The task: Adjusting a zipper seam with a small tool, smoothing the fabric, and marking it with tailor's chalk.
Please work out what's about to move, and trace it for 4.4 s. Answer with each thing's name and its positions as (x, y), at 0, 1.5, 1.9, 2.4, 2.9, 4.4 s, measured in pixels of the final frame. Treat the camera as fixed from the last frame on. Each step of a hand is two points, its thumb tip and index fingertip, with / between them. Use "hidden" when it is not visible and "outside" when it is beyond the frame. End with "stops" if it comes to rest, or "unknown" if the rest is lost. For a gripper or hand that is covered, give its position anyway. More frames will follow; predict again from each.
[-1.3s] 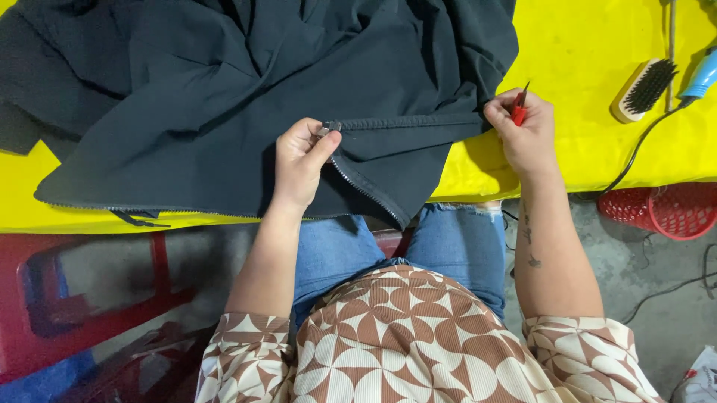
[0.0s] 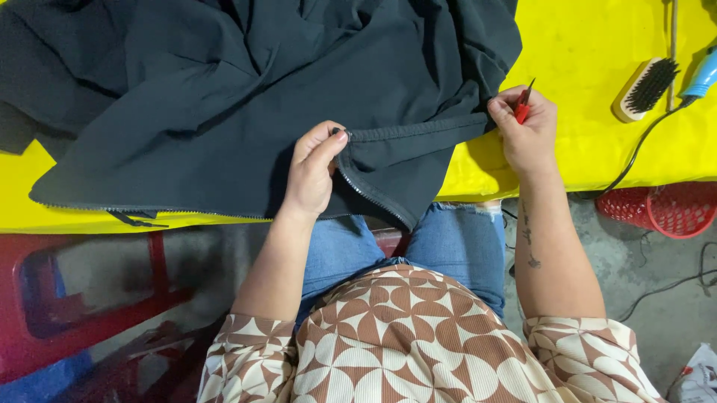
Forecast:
red thread snips: (522, 109) (429, 166) (403, 162) (412, 169) (412, 170) (401, 173)
left hand: (346, 133)/(349, 140) (367, 152)/(369, 154) (358, 158)/(357, 166) (369, 159)/(369, 167) (379, 165)/(378, 168) (374, 164)/(382, 163)
right hand: (490, 99)/(493, 99) (396, 162)/(401, 152) (374, 164)/(377, 154) (382, 165)/(382, 158) (385, 163)/(386, 160) (387, 177)/(388, 159)

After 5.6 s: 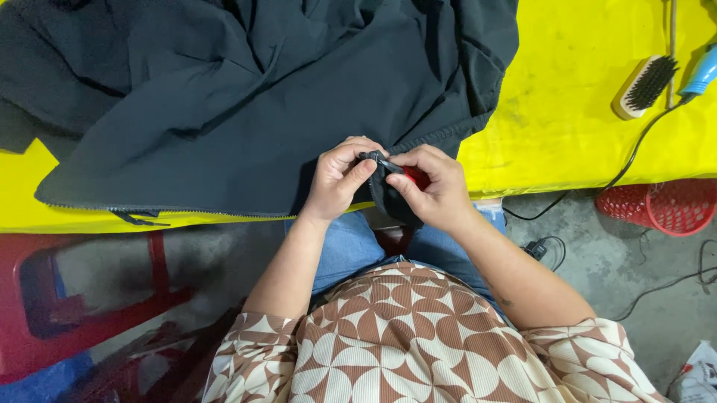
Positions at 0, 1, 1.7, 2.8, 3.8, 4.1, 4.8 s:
red thread snips: (401, 170) (405, 160) (447, 135) (455, 130) (452, 132) (452, 132) (457, 137)
left hand: (378, 161)/(382, 161) (372, 157)/(377, 167) (360, 149)/(366, 162) (361, 147)/(369, 159) (383, 161)/(376, 160) (381, 162)/(375, 156) (367, 154)/(364, 153)
right hand: (388, 174)/(392, 161) (375, 168)/(384, 148) (415, 140)/(422, 137) (420, 134)/(427, 134) (420, 137)/(427, 138) (419, 138)/(426, 137) (427, 147)/(434, 135)

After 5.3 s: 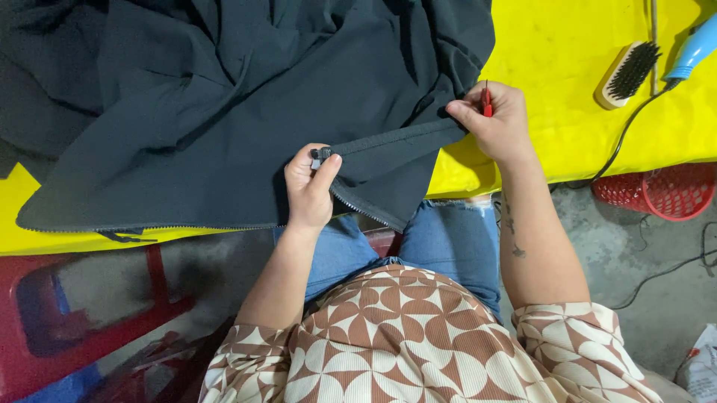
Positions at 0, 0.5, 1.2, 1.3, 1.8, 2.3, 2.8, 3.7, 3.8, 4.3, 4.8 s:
red thread snips: (487, 103) (497, 98) (497, 101) (498, 103) (494, 102) (443, 106) (457, 158) (461, 153) (462, 154) (441, 171) (434, 164)
left hand: (339, 157)/(336, 159) (332, 156)/(331, 166) (382, 151)/(379, 124) (400, 145)/(400, 119) (403, 152)/(408, 139) (396, 161)/(399, 158) (402, 158)/(402, 148) (406, 164)/(403, 154) (402, 164)/(403, 155) (393, 162)/(402, 154) (389, 163)/(402, 153)
right hand: (448, 104)/(463, 108) (468, 89)/(475, 102) (465, 93)/(473, 102) (466, 92)/(473, 103) (459, 92)/(469, 100) (420, 96)/(437, 110) (430, 138)/(428, 138) (432, 141)/(431, 143) (433, 150)/(435, 139) (404, 168)/(412, 155) (397, 162)/(410, 143)

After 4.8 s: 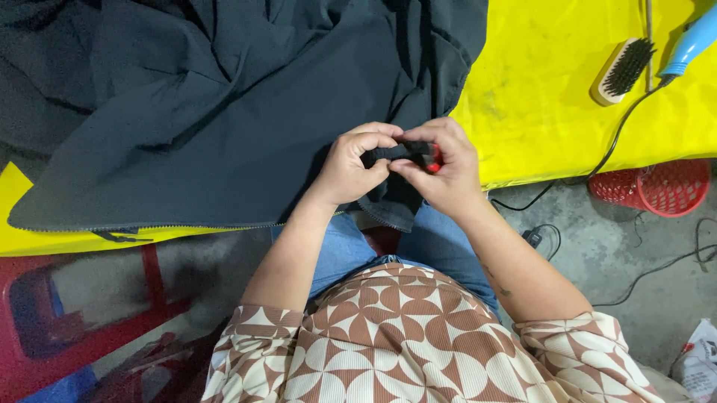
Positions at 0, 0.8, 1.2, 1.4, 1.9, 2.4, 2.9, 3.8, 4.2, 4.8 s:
dark zippered jacket: (250, 105) (252, 97) (256, 98) (254, 96) (251, 97) (247, 97) stops
red thread snips: (431, 160) (470, 115) (497, 92) (500, 89) (505, 92) (506, 93) (502, 94) (472, 112) (468, 49) (475, 42)
left hand: (386, 160)/(399, 149) (389, 149)/(389, 147) (385, 150)/(381, 155) (384, 148)/(381, 154) (383, 149)/(381, 155) (383, 150)/(380, 156) (375, 145)/(382, 155) (391, 146)/(390, 146) (303, 127)/(302, 136) (310, 131)/(309, 138)
right hand: (394, 158)/(407, 139) (438, 121)/(444, 111) (470, 78)/(468, 90) (477, 77)/(472, 88) (481, 77)/(474, 88) (482, 79)/(474, 90) (475, 79)/(471, 91) (431, 136)/(442, 106) (433, 61)/(448, 52) (441, 44)/(452, 56)

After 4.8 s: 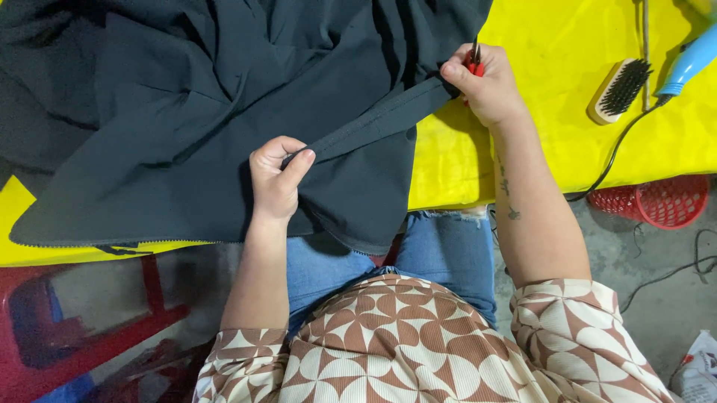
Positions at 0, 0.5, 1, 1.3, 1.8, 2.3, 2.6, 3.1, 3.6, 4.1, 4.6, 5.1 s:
dark zippered jacket: (247, 114) (249, 112) (250, 112) (252, 111) (278, 117) (289, 120) (292, 117) (278, 115) (297, 95) (279, 94) (269, 103) (271, 92)
red thread snips: (475, 65) (482, 68) (484, 78) (494, 76) (548, 200) (552, 182) (584, 206) (516, 213) (605, 171) (599, 209) (589, 145) (524, 80)
left hand: (311, 150)/(310, 157) (300, 151)/(298, 158) (298, 150)/(296, 158) (343, 193)/(346, 177) (487, 265)/(499, 223) (401, 218)/(395, 176) (300, 214)/(281, 195) (65, 201)/(75, 206) (79, 152)/(42, 149) (231, 9)/(207, 16) (125, 97)/(130, 99) (122, 45)/(106, 25)
right hand: (441, 66)/(452, 77) (448, 73)/(442, 78) (448, 96)/(443, 83) (468, 73)/(467, 72) (513, 190)/(515, 178) (530, 167)/(534, 166) (563, 181)/(567, 183) (494, 202)/(503, 197) (574, 156)/(592, 158) (575, 186)/(586, 184) (561, 129)/(569, 128) (489, 83)/(521, 85)

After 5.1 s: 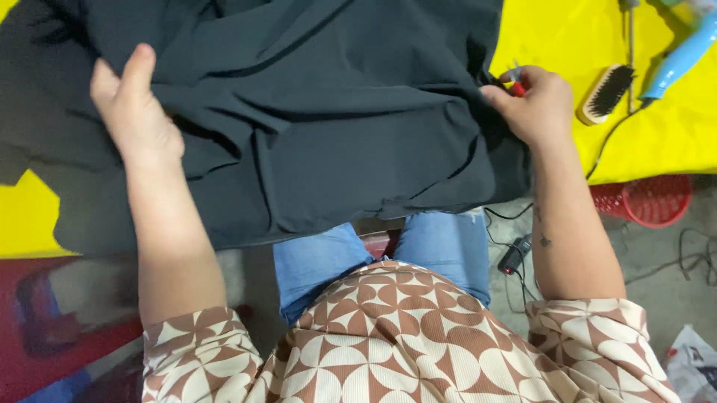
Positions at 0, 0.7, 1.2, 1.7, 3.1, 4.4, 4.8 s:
dark zippered jacket: (280, 95) (291, 100) (285, 100) (285, 98) (328, 86) (326, 117) (318, 119)
red thread snips: (516, 87) (626, 118) (606, 136) (611, 143) (623, 143) (460, 170) (443, 197)
left hand: (145, 51)/(130, 33) (123, 103)/(104, 94) (134, 109)/(124, 94) (126, 89)/(110, 77) unknown
right hand: (484, 89)/(513, 92) (606, 98)/(610, 97) (572, 123)/(590, 103) (575, 131)/(605, 108) (599, 126)/(616, 116) (438, 151)/(440, 148) (415, 182)/(417, 175)

